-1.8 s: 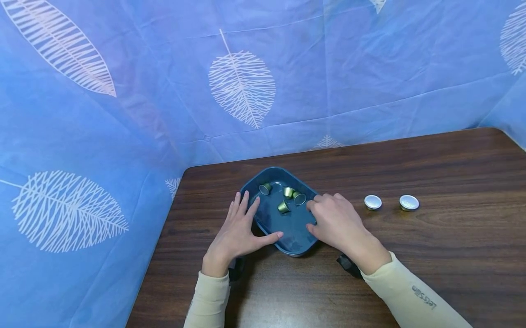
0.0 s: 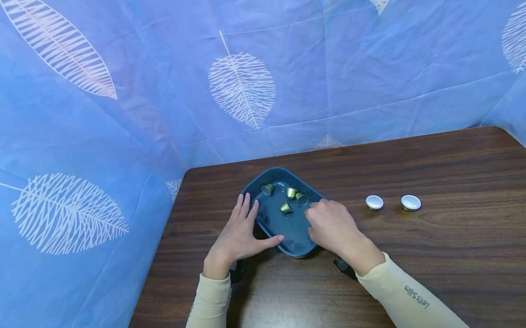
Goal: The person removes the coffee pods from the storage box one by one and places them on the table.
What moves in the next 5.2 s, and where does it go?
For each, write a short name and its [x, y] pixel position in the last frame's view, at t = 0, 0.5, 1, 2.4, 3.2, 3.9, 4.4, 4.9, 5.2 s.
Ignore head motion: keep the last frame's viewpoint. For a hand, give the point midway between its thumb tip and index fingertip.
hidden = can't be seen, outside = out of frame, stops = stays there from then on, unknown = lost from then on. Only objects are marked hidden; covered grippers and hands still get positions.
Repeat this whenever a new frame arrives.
green coffee pod with silver lid: hidden hidden hidden hidden [309, 219] [313, 213] [321, 197] [338, 189] [345, 192]
right hand: [318, 225] [320, 225] [318, 225] [315, 221] [312, 221] [315, 214] [325, 200] [341, 192] [347, 193]

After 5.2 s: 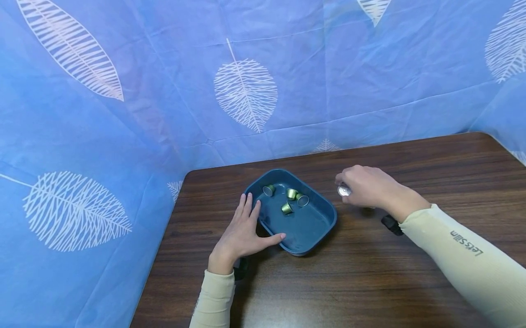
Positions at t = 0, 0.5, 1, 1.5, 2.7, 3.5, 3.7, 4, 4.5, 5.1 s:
green coffee pod with silver lid: [344, 190] [347, 197] [345, 200] [345, 202] [344, 201] hidden hidden hidden hidden [345, 201]
right hand: [346, 192] [350, 197] [348, 200] [347, 202] [347, 198] [328, 192] [321, 193] [310, 196] [294, 207] [293, 210]

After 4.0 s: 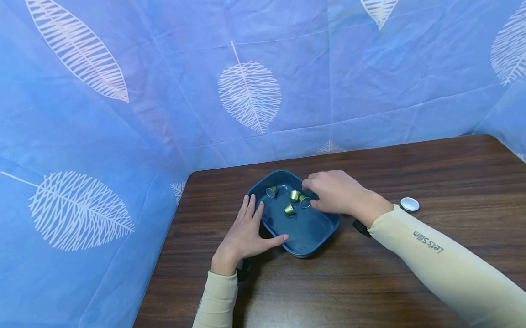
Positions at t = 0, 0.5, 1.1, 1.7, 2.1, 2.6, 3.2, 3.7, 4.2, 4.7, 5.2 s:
green coffee pod with silver lid: [290, 210] [290, 210] [290, 210] [290, 212] [291, 219] [292, 220] [295, 223] [299, 221] [303, 213] [308, 208] [314, 198]
right hand: [313, 198] [298, 209] [296, 212] [296, 212] [297, 218] [298, 217] [298, 220] [302, 217] [305, 214] [310, 210] [318, 202]

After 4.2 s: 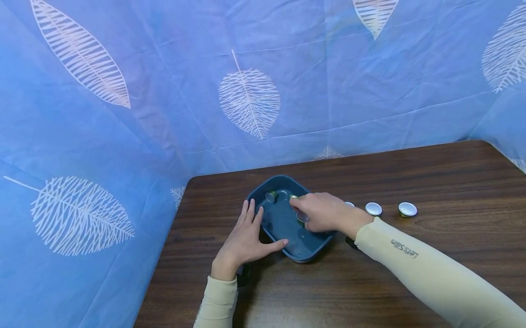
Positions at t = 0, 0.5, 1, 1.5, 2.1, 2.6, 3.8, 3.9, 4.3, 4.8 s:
green coffee pod with silver lid: [302, 217] [307, 212] [313, 202] [333, 188] [353, 185] [380, 181] [397, 188] stops
right hand: [305, 218] [309, 214] [317, 206] [337, 193] [354, 189] [382, 184] [401, 191] [401, 191] [401, 190] [385, 173]

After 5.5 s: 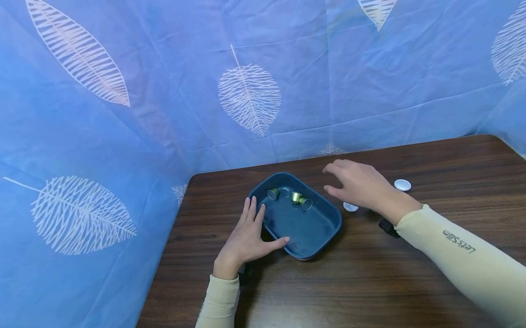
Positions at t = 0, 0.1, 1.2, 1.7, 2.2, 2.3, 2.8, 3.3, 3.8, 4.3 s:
green coffee pod with silver lid: [306, 203] [306, 203] hidden hidden hidden hidden hidden [306, 217] [302, 217] [301, 223]
right hand: [332, 183] [324, 189] [305, 208] [305, 208] [307, 208] [307, 208] [306, 208] [307, 217] [303, 212] [300, 214]

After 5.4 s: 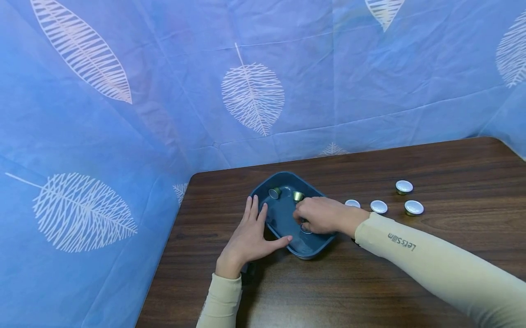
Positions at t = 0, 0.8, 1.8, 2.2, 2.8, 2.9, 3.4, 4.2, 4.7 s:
green coffee pod with silver lid: [307, 227] [306, 219] [313, 197] [335, 176] [366, 177] [369, 178] [373, 183] [377, 184] [377, 185]
right hand: [305, 227] [306, 223] [313, 202] [335, 181] [372, 182] [375, 183] [381, 188] [385, 186] [385, 187]

